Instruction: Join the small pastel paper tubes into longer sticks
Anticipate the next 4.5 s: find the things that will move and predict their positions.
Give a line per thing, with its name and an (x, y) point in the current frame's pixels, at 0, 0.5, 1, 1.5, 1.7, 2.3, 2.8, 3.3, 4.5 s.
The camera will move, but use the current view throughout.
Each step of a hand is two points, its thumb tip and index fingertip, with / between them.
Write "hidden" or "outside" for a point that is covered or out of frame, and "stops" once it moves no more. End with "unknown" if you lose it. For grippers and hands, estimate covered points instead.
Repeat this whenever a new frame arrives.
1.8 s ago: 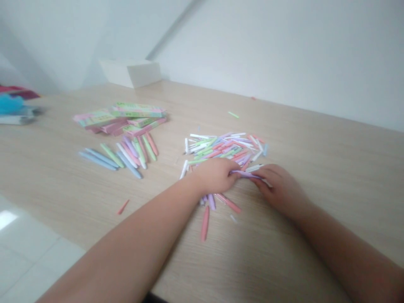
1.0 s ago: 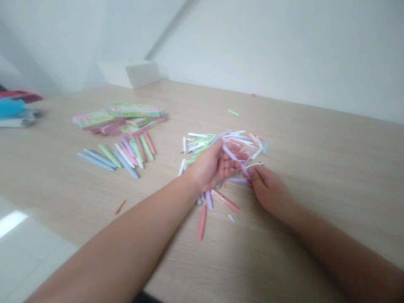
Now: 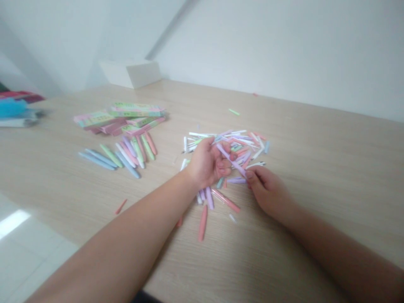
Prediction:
purple pen-like tube: (232, 161) (233, 163) (236, 158) (239, 157) (240, 158) (241, 161) (239, 161) (242, 167) (239, 163)
left hand: (217, 138)/(226, 151) (235, 144)/(232, 152) (244, 151)/(242, 152) (245, 152)/(243, 151) (245, 157)/(242, 156) (245, 158)/(243, 156) (246, 160)/(244, 159) (246, 160)/(246, 159) (247, 158)/(246, 155)
right hand: (246, 172)/(247, 182) (246, 172)/(247, 183) (251, 169)/(253, 183) (256, 166)/(255, 179) (256, 166)/(254, 176) (251, 173)/(249, 167) (250, 169)/(250, 171) (249, 174)/(251, 167) (250, 179)/(255, 185)

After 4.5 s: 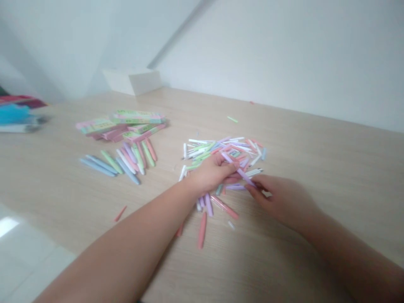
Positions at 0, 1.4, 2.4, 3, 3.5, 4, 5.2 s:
purple pen-like tube: (238, 170) (238, 169) (239, 168) (219, 173) (215, 170) stops
left hand: (245, 165)/(245, 162) (245, 162)/(244, 161) (244, 162)/(244, 160) (210, 141)/(216, 160) (211, 139)/(211, 157) stops
right hand: (248, 186)/(254, 192) (245, 184)/(248, 186) (244, 183)/(246, 192) (247, 184)/(243, 183) (242, 188)/(240, 183) (239, 190)/(238, 184) (238, 190)/(236, 184)

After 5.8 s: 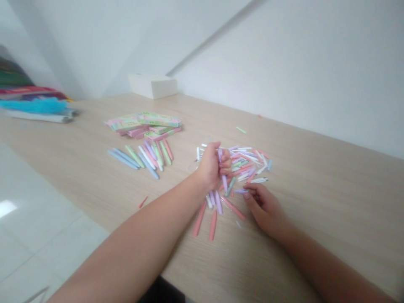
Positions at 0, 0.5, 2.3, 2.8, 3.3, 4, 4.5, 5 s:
purple pen-like tube: (223, 171) (218, 163) hidden hidden hidden (195, 155) (182, 151) (171, 148)
left hand: (222, 144)/(222, 160) (220, 138)/(217, 156) (202, 129)/(199, 144) unknown

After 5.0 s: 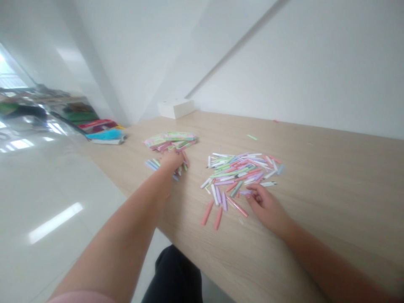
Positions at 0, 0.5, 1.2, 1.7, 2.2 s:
small light green piece: (252, 137) (252, 137) (252, 137) (252, 137) (240, 143)
left hand: (182, 151)/(175, 150) (191, 188)/(180, 179) (218, 171)/(212, 161) (220, 163)/(220, 158) (220, 164)/(221, 160)
right hand: (248, 195)/(246, 190) (280, 177)/(284, 170) (264, 156)/(266, 153) (251, 139)/(254, 134) (243, 145)/(241, 145)

